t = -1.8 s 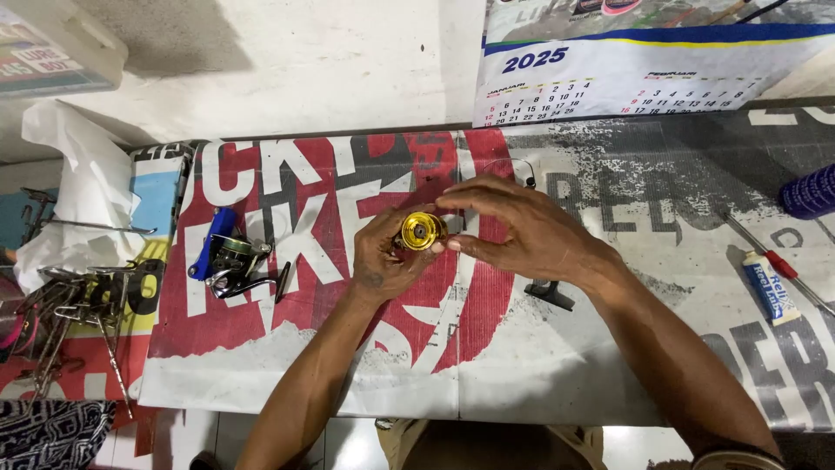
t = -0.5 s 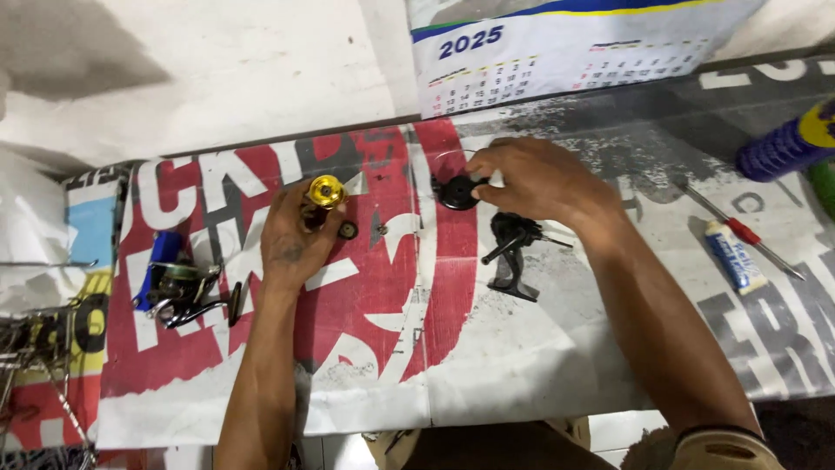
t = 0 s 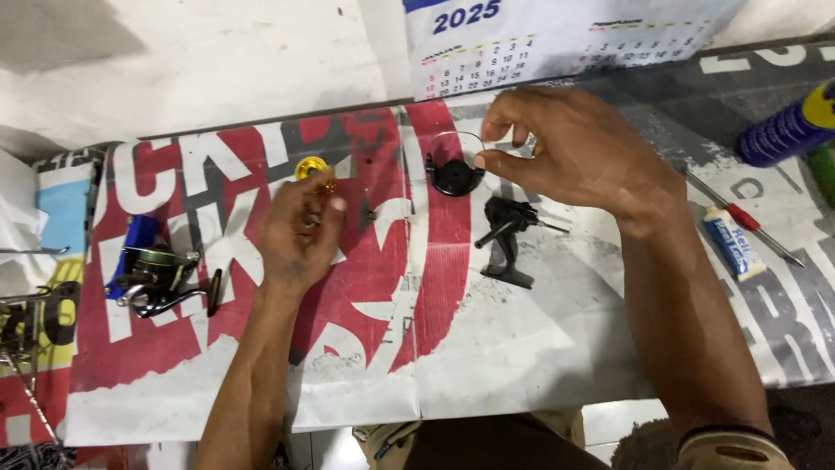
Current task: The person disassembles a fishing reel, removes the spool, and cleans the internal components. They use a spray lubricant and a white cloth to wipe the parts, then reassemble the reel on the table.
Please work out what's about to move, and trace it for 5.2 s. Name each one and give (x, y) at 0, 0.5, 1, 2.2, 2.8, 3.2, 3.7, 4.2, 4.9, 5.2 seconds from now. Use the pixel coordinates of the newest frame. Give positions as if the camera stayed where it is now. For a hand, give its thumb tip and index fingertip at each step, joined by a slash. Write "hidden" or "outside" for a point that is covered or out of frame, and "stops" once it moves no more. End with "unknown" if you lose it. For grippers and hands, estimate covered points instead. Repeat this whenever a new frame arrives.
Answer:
black reel body with handle: (508, 227) (520, 235) (488, 252) (436, 251) (434, 248) (429, 243) (426, 232) (450, 244) (456, 240) (446, 236)
small brass reel pawl: hidden hidden hidden (436, 230) (431, 224) (426, 216) (427, 213) (458, 216) (463, 210) (475, 199)
left hand: (336, 200)/(328, 174) (450, 267)/(471, 214) (466, 230)/(473, 202) (403, 216)/(431, 191) (402, 213)/(431, 188) (396, 220)/(445, 196) (394, 211)/(433, 191) (419, 217)/(446, 192) (413, 214)/(438, 193) (406, 217)/(448, 190)
right hand: (486, 162)/(493, 144) (538, 228)/(533, 209) (490, 239)/(484, 208) (453, 234)/(447, 219) (444, 245)/(455, 221) (440, 237)/(439, 201) (448, 223)/(449, 208) (474, 226)/(471, 210) (472, 220)/(468, 206) (482, 211)/(481, 198)

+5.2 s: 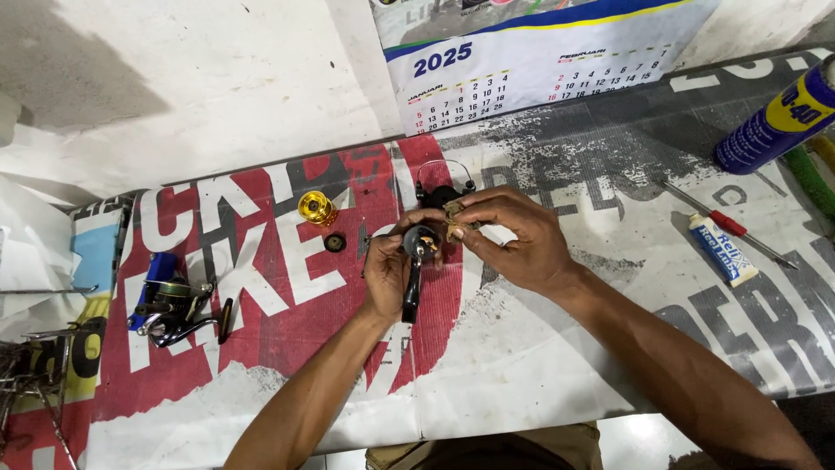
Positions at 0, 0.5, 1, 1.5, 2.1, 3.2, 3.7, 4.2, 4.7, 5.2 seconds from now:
black reel body with handle: (417, 251) (420, 259) (415, 258) (416, 257) (420, 256) (433, 268) (291, 226) (259, 228) (263, 232) (265, 234)
small brass reel pawl: (454, 219) (429, 252) (423, 252) (420, 251) (426, 225) (447, 265) (290, 215) (257, 212) (263, 217) (265, 220)
left hand: (394, 240)/(434, 214) (394, 244)/(441, 219) (390, 244)/(442, 211) (390, 243)/(427, 188) (403, 243)/(434, 198) (413, 251)/(447, 213) (263, 217)/(310, 179) (226, 222)/(254, 183) (229, 223)/(262, 187) (235, 228)/(268, 188)
right hand: (462, 230)/(459, 217) (424, 262)/(436, 257) (446, 252)/(443, 247) (417, 260)/(421, 227) (458, 247)/(433, 229) (434, 276)/(462, 267) (471, 211)/(475, 188) (394, 264)/(385, 252) (368, 245)/(364, 244) (366, 247)/(363, 244)

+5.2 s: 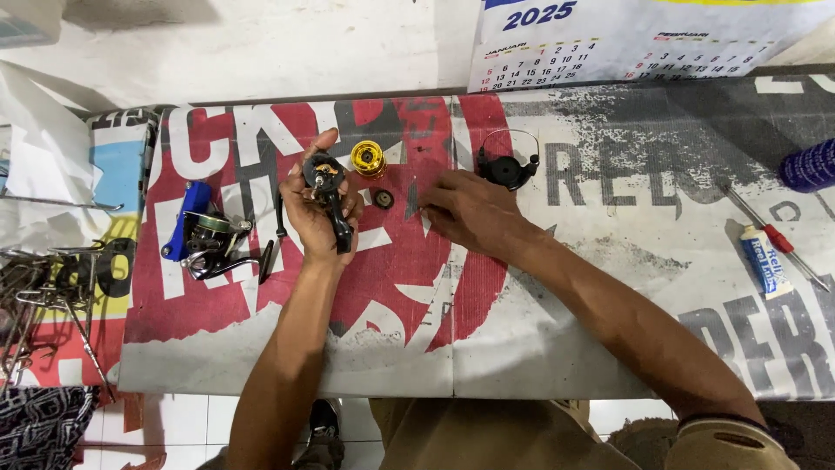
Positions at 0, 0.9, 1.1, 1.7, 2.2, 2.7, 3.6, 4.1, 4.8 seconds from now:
round black drag knob: (382, 198) (412, 201) (428, 200) (439, 193) (425, 222) (419, 215) stops
right hand: (424, 210)/(419, 206) (415, 214)/(412, 192) (434, 209)/(422, 185) (440, 197)/(428, 173) (428, 222)/(410, 209) (426, 181)/(417, 162) (425, 153)/(421, 151) (426, 157)/(417, 156) (377, 180)/(364, 147)

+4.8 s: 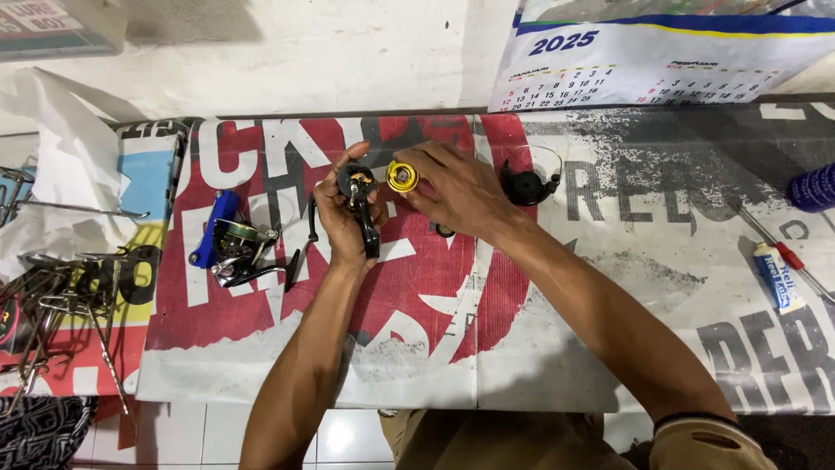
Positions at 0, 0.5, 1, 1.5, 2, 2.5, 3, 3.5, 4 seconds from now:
gold reel spool: (402, 176) (428, 193) (443, 191) (454, 187) (468, 177) (471, 169) (473, 171) (443, 151) (406, 171)
black reel body with handle: (357, 192) (368, 194) (371, 195) (369, 194) (370, 195) (370, 195) (373, 196) (363, 193) (385, 204)
small brass reel pawl: (360, 179) (373, 182) (375, 183) (376, 184) (376, 185) (374, 184) (378, 184) (367, 180) (390, 193)
left hand: (331, 180)/(359, 143) (347, 180)/(378, 146) (348, 178)/(378, 147) (347, 179)/(378, 148) (349, 178)/(380, 147) (349, 176)/(380, 147) (353, 176)/(384, 147) (338, 176)/(370, 145) (364, 186)/(396, 149)
right hand: (407, 190)/(396, 159) (433, 206)/(428, 174) (442, 212)/(449, 184) (477, 174)/(465, 177) (490, 166)/(475, 167) (497, 158)/(474, 163) (496, 161)/(482, 164) (452, 161)/(458, 145) (412, 194)/(407, 165)

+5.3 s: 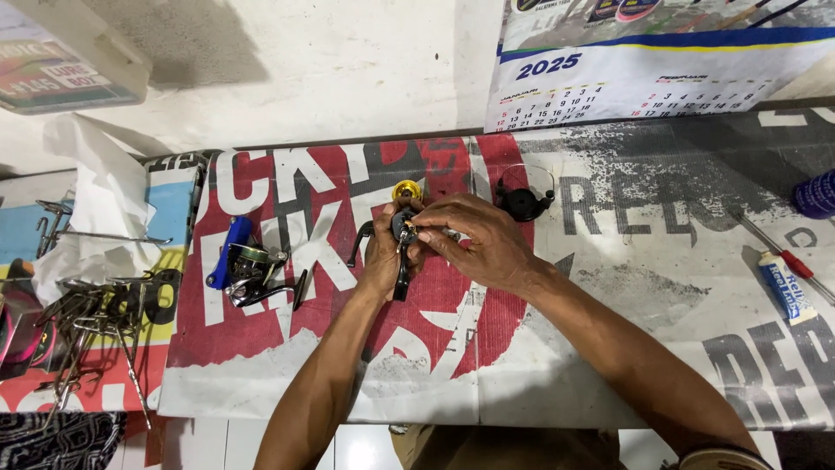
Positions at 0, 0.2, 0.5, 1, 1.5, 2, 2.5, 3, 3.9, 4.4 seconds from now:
black reel body with handle: (403, 236) (404, 235) (406, 235) (404, 236) (407, 236) (407, 237) (409, 237) (398, 233) (348, 220) (360, 196)
small brass reel pawl: (410, 226) (411, 225) (412, 224) (412, 225) (416, 228) hidden hidden hidden (344, 211) (356, 185)
left hand: (386, 207)/(419, 209) (387, 204)/(420, 209) (390, 202)/(426, 210) (388, 203)/(423, 214) (393, 198)/(424, 228) (394, 210)/(424, 218) (397, 207)/(429, 225) (383, 197)/(416, 231) (318, 203)/(356, 193) (332, 177)/(370, 173)
right hand: (425, 230)/(417, 218) (428, 225)/(417, 216) (429, 226)/(419, 217) (428, 230)/(418, 214) (429, 231)/(417, 213) (432, 227)/(415, 216) (431, 232)/(415, 215) (495, 177)/(495, 149) (602, 175)/(631, 133) (565, 214)/(563, 194)

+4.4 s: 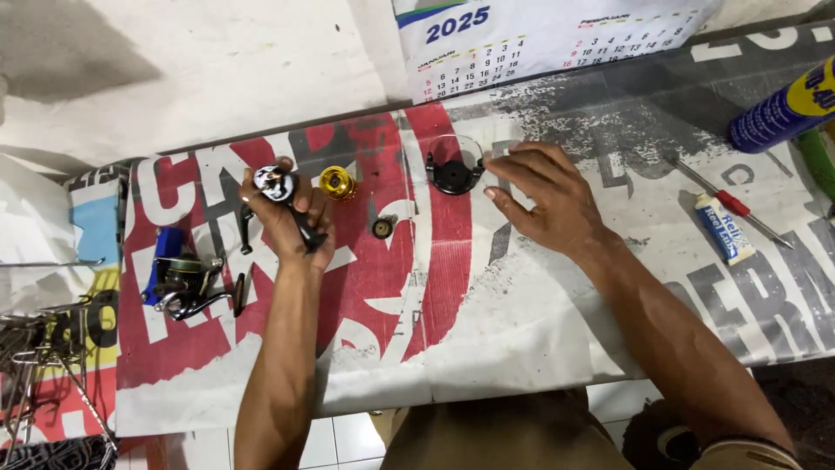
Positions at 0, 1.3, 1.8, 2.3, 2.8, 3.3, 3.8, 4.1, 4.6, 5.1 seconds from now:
small metal nut: (394, 219) (385, 226) (386, 225) (385, 229) (389, 233) stops
left hand: (243, 175)/(288, 164) (246, 182)/(294, 173) (251, 183)/(292, 170) (248, 181)/(294, 173) (250, 182)/(290, 168) (240, 180)/(295, 185) (244, 176)/(299, 189) (248, 175)/(296, 181) (244, 179)/(296, 185) (237, 175)/(293, 199)
right hand: (488, 184)/(482, 163) (395, 229)/(391, 226) (397, 228)/(384, 220) (395, 237)/(390, 231) (396, 235)/(395, 233) (404, 227)/(390, 231) (394, 238)/(396, 232) (394, 243)/(394, 239) (405, 225)/(396, 225) (399, 216)/(387, 212)

